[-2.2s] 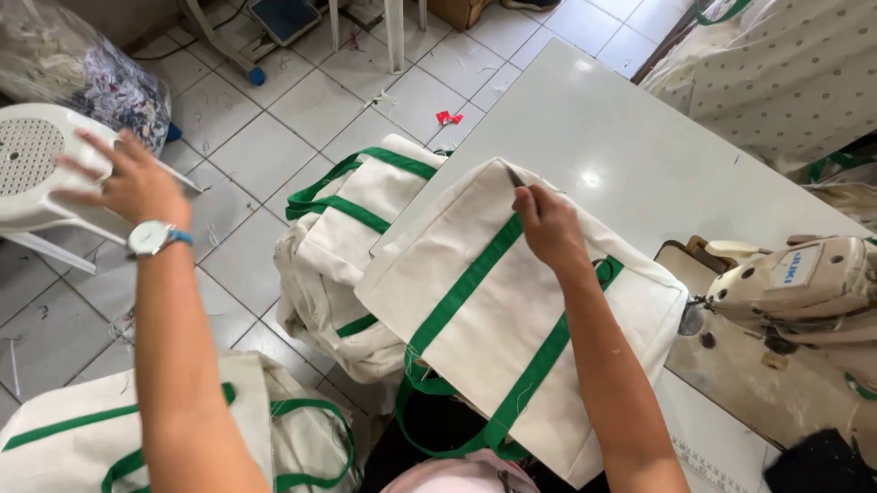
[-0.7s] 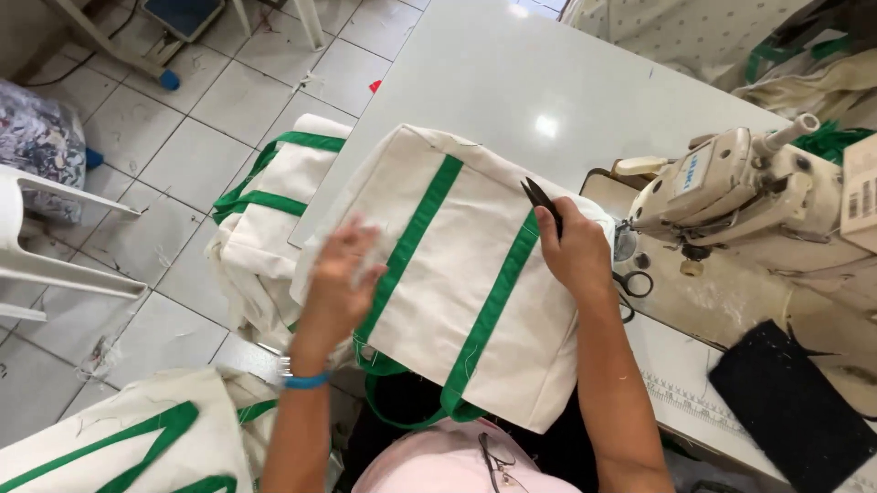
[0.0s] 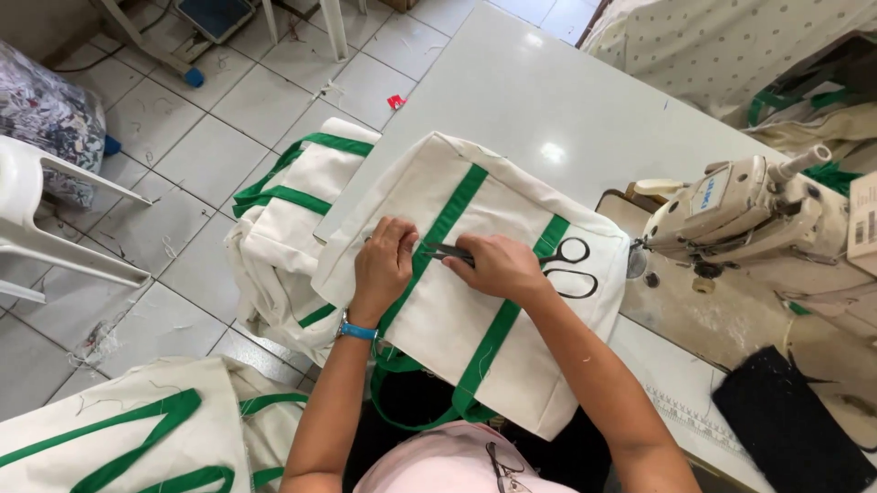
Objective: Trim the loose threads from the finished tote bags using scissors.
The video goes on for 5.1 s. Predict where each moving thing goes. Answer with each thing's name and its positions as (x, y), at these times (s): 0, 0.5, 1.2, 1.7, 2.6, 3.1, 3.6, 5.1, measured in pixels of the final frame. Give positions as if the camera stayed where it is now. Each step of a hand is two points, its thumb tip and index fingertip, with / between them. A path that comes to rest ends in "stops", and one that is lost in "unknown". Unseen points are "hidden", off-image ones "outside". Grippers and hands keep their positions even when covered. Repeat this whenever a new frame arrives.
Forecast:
black scissors: (510, 262) (538, 230) (525, 230) (530, 219) (577, 300) (589, 304) (468, 290) (451, 282)
white tote bag with green straps: (473, 281) (473, 284) (473, 281) (478, 256) (478, 234) (474, 239) (470, 249) (459, 251)
left hand: (416, 231)/(415, 236) (452, 210)/(446, 206) (444, 191)/(441, 197) (434, 175)/(429, 192) (480, 314)/(467, 324) (445, 365)/(431, 375) (381, 302)/(372, 289) (353, 308)/(360, 311)
right hand: (453, 260)/(465, 259) (481, 205)/(492, 214) (470, 219)/(481, 219) (474, 199)/(485, 211) (519, 296)/(533, 292) (524, 284)/(541, 292) (409, 291)/(428, 292) (383, 299)/(407, 295)

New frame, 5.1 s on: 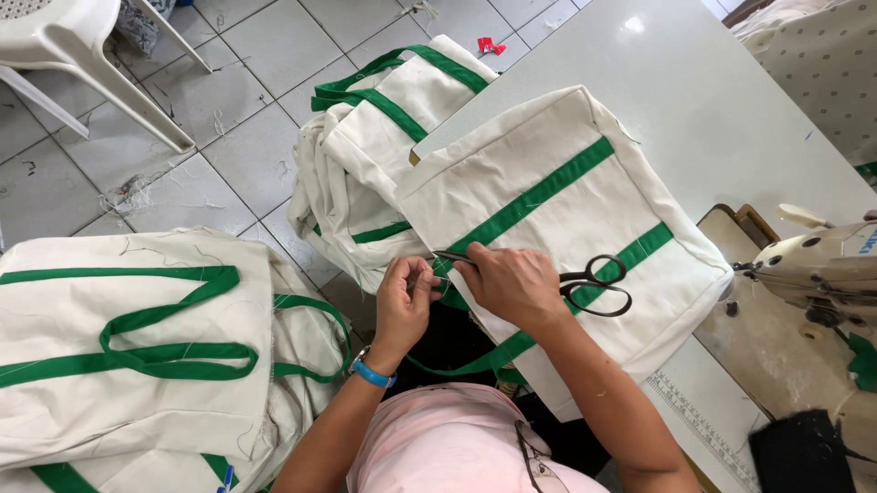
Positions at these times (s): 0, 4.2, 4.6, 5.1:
white tote bag with green straps: (562, 246) (400, 112) stops
white tote bag with green straps: (126, 336) outside (646, 56) (558, 114)
left hand: (427, 268)/(431, 273) outside (519, 171)/(495, 224) (564, 148)/(568, 99)

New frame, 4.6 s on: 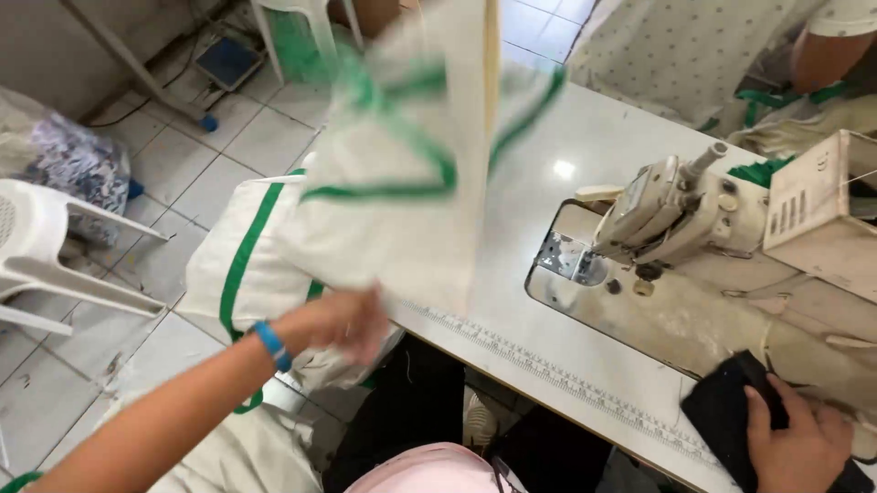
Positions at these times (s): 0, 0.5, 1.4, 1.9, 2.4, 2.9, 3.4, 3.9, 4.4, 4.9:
black scissors: hidden hidden (829, 443) (829, 443) (829, 443) (829, 443) (821, 424) (596, 295) (649, 346) (595, 340)
white tote bag with green straps: (397, 171) (396, 215) (422, 263) (406, 250) (415, 259) (428, 258) (424, 256) (412, 251) (417, 261) (421, 272)
left hand: (372, 273)/(371, 322) (429, 230)/(419, 190) (530, 234)/(538, 215) (445, 127)/(461, 164) unknown
right hand: (753, 388)/(776, 379) (755, 400)/(785, 393) (536, 341)/(543, 312) (478, 322)/(502, 269) (478, 333)/(505, 279) (645, 366)/(653, 355) (767, 374)/(770, 361) (527, 260)/(549, 264) (591, 296)/(609, 307) (530, 312)/(532, 294)

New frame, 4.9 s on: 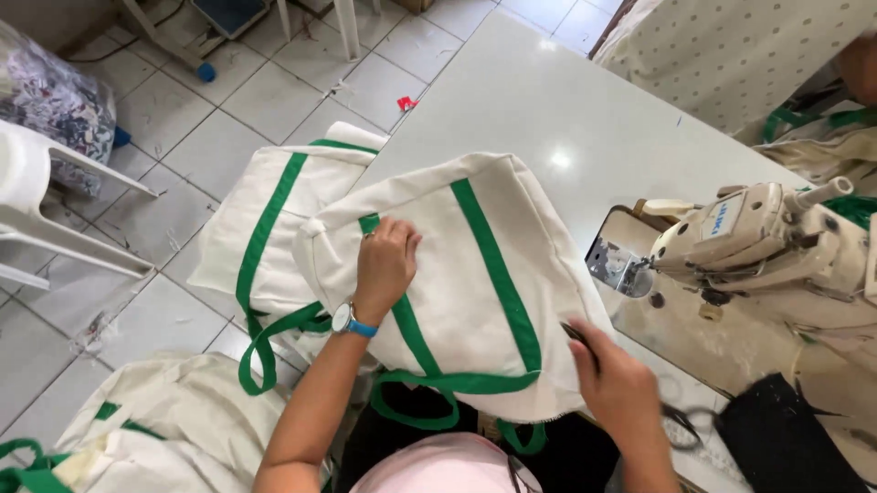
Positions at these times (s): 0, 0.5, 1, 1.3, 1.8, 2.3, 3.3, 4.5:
black scissors: (633, 381) (601, 360) (605, 357) (605, 357) (605, 359) (602, 359) (442, 226) (860, 470)
white tote bag with green straps: (455, 288) (450, 286) (454, 283) (452, 287) (456, 289) (455, 285) (457, 290) (470, 222)
left hand: (414, 234)/(414, 236) (413, 242)/(413, 249) (60, 196)/outside (352, 242)/(356, 227) (362, 214)/(367, 208) (345, 188)/(345, 202) (296, 208)/(302, 216) (536, 187)/(526, 147)
right hand: (574, 349)/(576, 328) (538, 324)/(534, 300) (544, 323)/(539, 299) (541, 326)/(538, 299) (541, 326)/(537, 300) (538, 326)/(534, 301) (369, 208)/(389, 218) (810, 419)/(810, 398)

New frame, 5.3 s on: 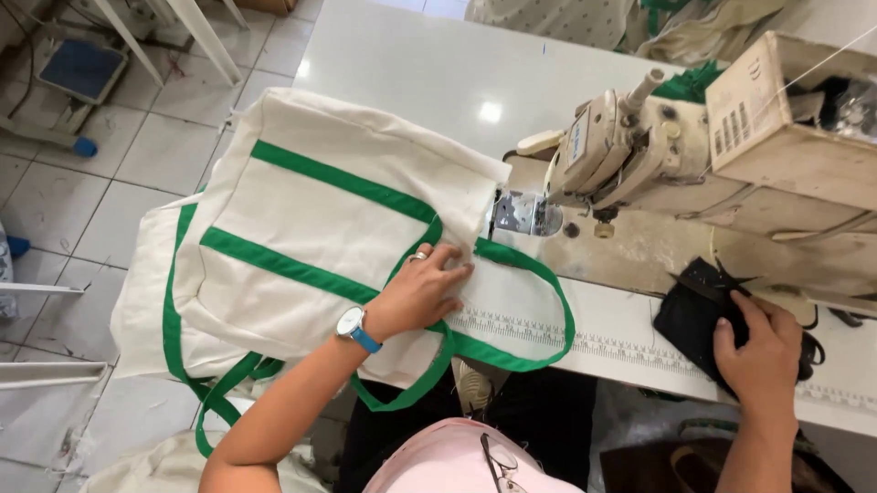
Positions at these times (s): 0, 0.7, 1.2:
black scissors: (754, 322) (639, 340) (545, 297)
left hand: (461, 307)/(468, 274) (453, 288)/(454, 286) (454, 296)/(457, 294)
right hand: (727, 323)/(736, 296) (588, 325)/(599, 319) (483, 298)/(493, 296)

